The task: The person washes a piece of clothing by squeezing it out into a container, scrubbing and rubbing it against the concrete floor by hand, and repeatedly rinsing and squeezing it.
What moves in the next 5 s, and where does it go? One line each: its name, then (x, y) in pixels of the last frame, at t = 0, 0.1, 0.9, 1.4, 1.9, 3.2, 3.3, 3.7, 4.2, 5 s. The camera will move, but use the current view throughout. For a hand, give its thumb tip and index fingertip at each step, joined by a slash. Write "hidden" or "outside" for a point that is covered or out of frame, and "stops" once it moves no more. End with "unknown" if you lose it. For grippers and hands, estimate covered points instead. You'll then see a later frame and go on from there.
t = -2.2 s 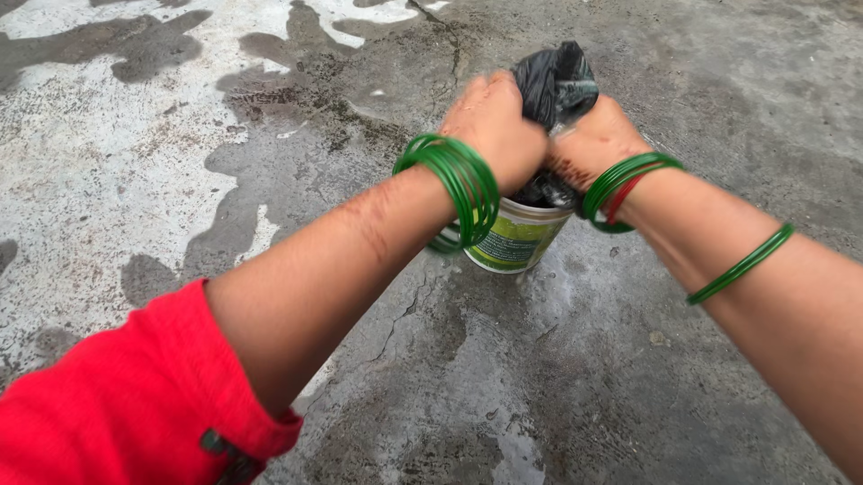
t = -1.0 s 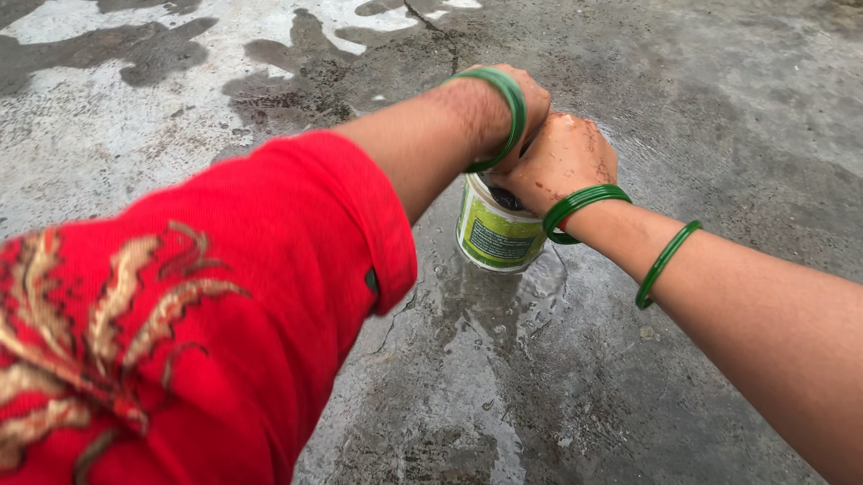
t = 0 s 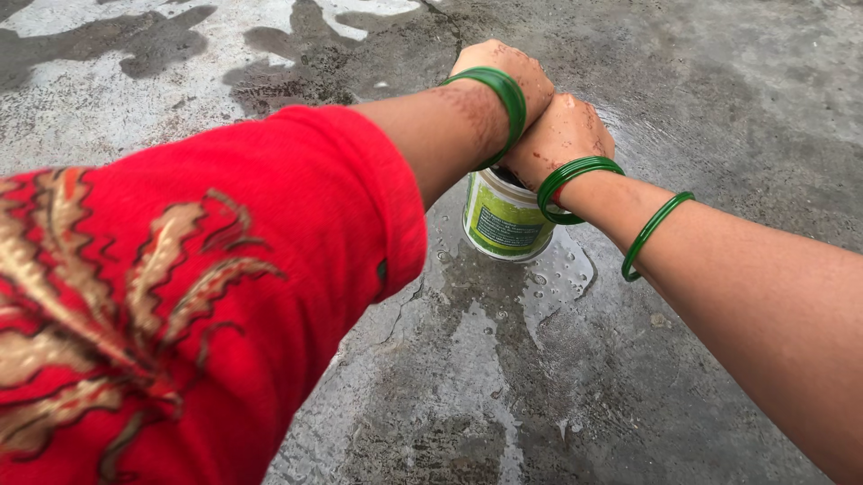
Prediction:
dark grey cloth garment: (507, 175) (504, 173) (566, 85) (583, 72) (599, 80) (551, 58) (548, 59) (520, 60) (599, 106) (637, 141)
white bucket with green label: (510, 206) (510, 206) (510, 206) (510, 206) (510, 206) (510, 206) (510, 206) (510, 206) (519, 176) (597, 153)
left hand: (509, 121)/(518, 103) (507, 125)/(519, 101) (553, 125)/(491, 62) (563, 151)/(537, 132) (557, 151)/(554, 145) (578, 146)/(546, 139) (578, 143)/(548, 139) (572, 143)/(550, 134) (530, 223)/(515, 156) (606, 94)/(611, 67)
right hand: (481, 152)/(520, 140) (472, 158)/(519, 142) (548, 98)/(562, 86) (569, 81)/(568, 52) (573, 67)/(575, 70) (533, 79)/(548, 58) (532, 84)/(548, 66) (512, 86)/(522, 45) (579, 93)/(597, 92) (636, 124)/(640, 123)

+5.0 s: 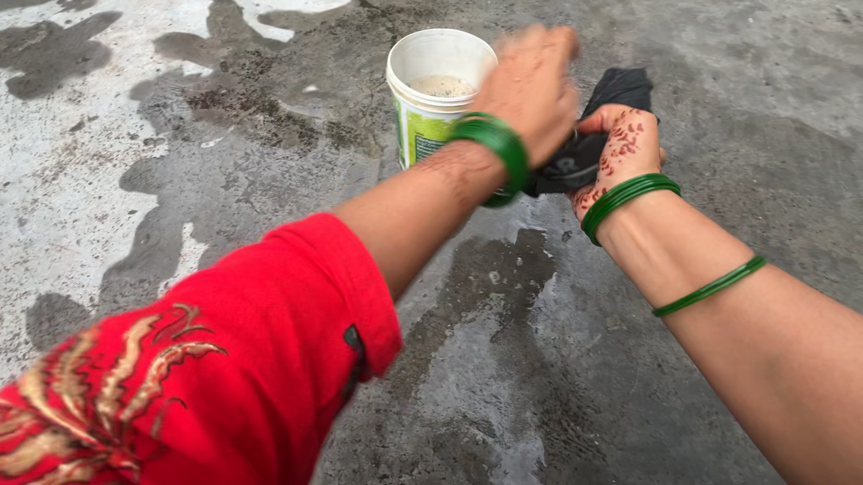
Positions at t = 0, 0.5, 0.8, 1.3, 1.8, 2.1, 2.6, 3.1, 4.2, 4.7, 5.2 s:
dark grey cloth garment: (593, 135) (656, 184) (790, 214) outside outside outside outside outside outside outside outside
left hand: (558, 86)/(562, 56) (642, 168)/(601, 124) (726, 172)/(660, 103) outside outside outside outside outside (841, 422)/(766, 393) (794, 463)/(823, 411) (767, 448)/(769, 377)
right hand: (591, 118)/(595, 116) (701, 199)/(685, 159) outside outside outside outside outside outside outside (801, 466)/(848, 414) (757, 446)/(783, 385)

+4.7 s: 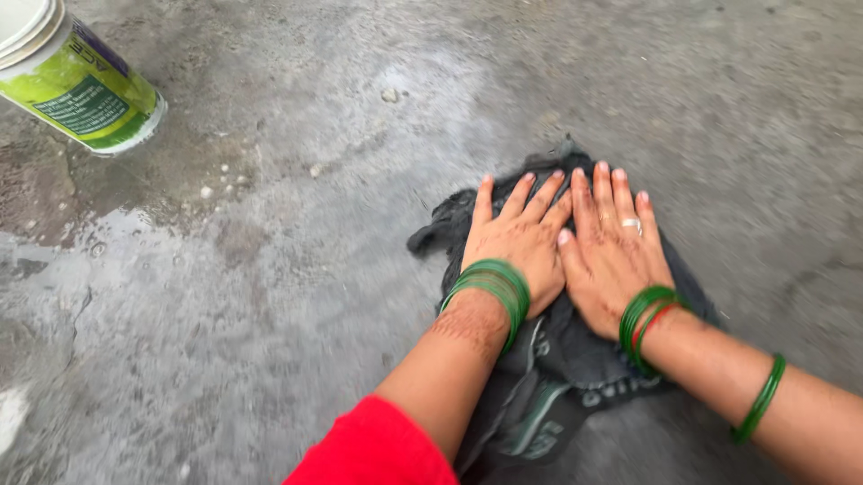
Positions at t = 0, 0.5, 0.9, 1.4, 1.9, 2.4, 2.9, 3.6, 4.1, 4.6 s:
dark grey cloth garment: (560, 303) (508, 259) (418, 198) (376, 225) (296, 298) (243, 241) (345, 228) (483, 240) (477, 218) (480, 181)
left hand: (560, 235)/(570, 182) (527, 234)/(513, 175) (406, 149)/(402, 106) (379, 175)/(366, 129) (300, 261)/(269, 212) (237, 206)/(216, 162) (361, 180)/(349, 131) (512, 205)/(500, 155) (497, 226)/(476, 179) (496, 201)/(474, 150)
right hand: (566, 235)/(585, 173) (524, 236)/(528, 176) (412, 149)/(419, 97) (388, 171)/(385, 125) (314, 269)/(295, 214) (244, 206)/(238, 157) (369, 177)/(365, 130) (516, 210)/(513, 158) (506, 224)/(511, 169) (503, 207)/(511, 150)

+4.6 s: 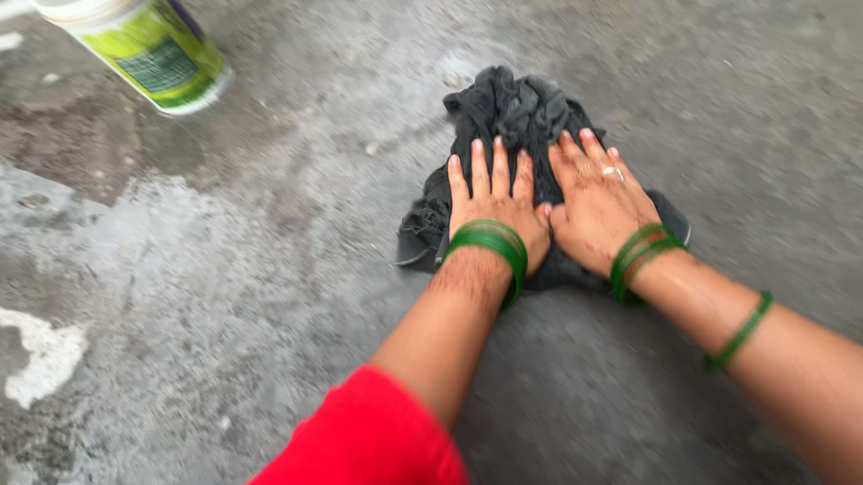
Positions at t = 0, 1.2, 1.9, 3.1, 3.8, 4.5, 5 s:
dark grey cloth garment: (533, 182) (661, 172) (584, 172) (459, 190) (402, 253) (354, 263) (332, 218)
left hand: (545, 204)/(522, 149) (680, 165)/(676, 121) (591, 155)/(571, 111) (461, 199)/(434, 150) (396, 278)/(387, 221) (359, 283)/(350, 218) (323, 219)/(318, 175)
right hand: (552, 211)/(561, 150) (677, 166)/(708, 115) (593, 156)/(611, 109) (468, 197)/(470, 145) (409, 273)/(422, 216) (369, 284)/(381, 216) (348, 220)/(369, 173)

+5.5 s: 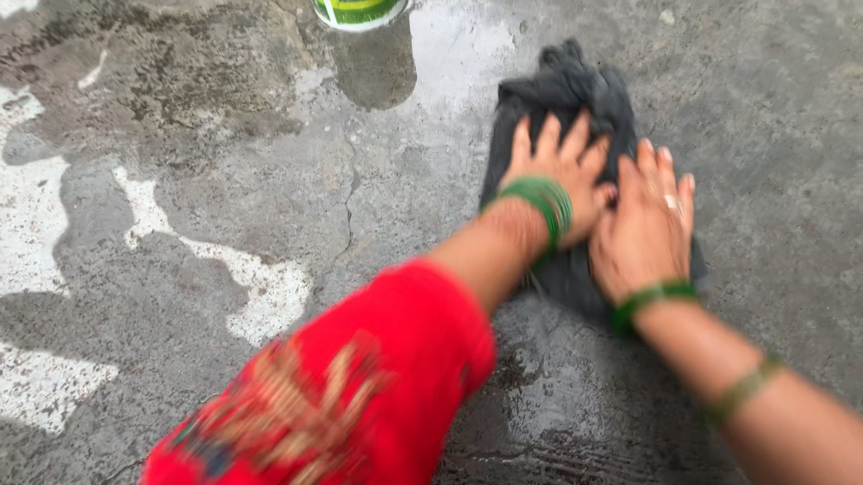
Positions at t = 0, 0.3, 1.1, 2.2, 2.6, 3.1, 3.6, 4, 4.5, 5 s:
dark grey cloth garment: (583, 182) (498, 175) (515, 189) (587, 256) (560, 167) (622, 106) (711, 83) (670, 90) (686, 56) (671, 104)
left hand: (611, 189)/(601, 132) (507, 186)/(483, 138) (531, 213)/(507, 157) (645, 282)/(631, 215) (625, 176)/(609, 120) (685, 103)/(671, 48) (777, 82)/(775, 23) (746, 96)/(697, 43) (758, 57)/(727, 9) (729, 132)/(699, 71)
right hand: (606, 210)/(627, 159) (512, 218)/(538, 150) (538, 247)/(553, 172) (648, 308)/(680, 228) (626, 206)/(636, 136) (675, 130)/(694, 79) (751, 104)/(789, 42) (756, 127)/(754, 61) (755, 91)/(757, 32) (726, 178)/(739, 103)

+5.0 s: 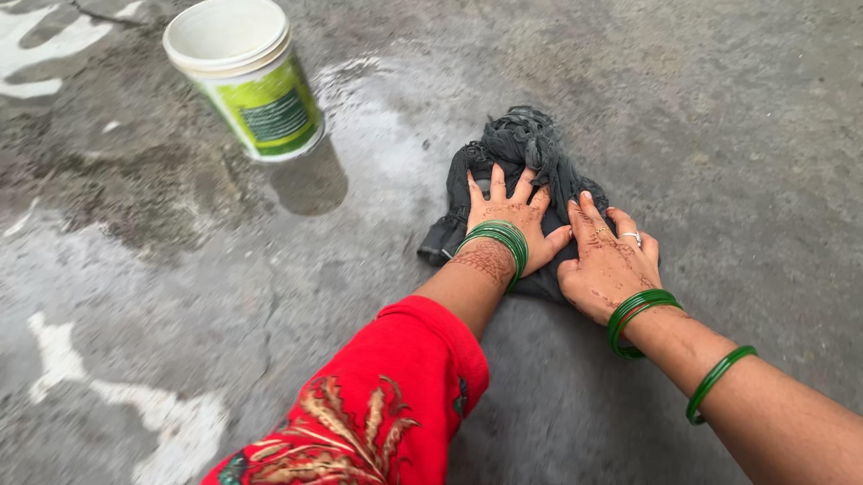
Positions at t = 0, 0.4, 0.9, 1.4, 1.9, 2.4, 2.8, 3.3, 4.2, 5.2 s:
dark grey cloth garment: (526, 209) (513, 225) (532, 227) (502, 78) (488, 290) (476, 268) (468, 268) (442, 280) (324, 306) (307, 288)
left hand: (569, 233)/(545, 180) (514, 231)/(514, 200) (466, 184)/(458, 182) (469, 153)/(412, 122) (497, 402)/(486, 349) (461, 289)/(466, 242) (425, 277)/(425, 229) (448, 304)/(460, 242) (344, 342)/(341, 269) (335, 308)/(333, 241)
right hand: (575, 270)/(577, 206) (498, 309)/(524, 242) (447, 285)/(498, 198) outside (569, 262)/(619, 205) (462, 311)/(482, 248) (425, 304)/(447, 241) (451, 328)/(475, 259) (356, 353)/(358, 283) (336, 324)/(351, 249)

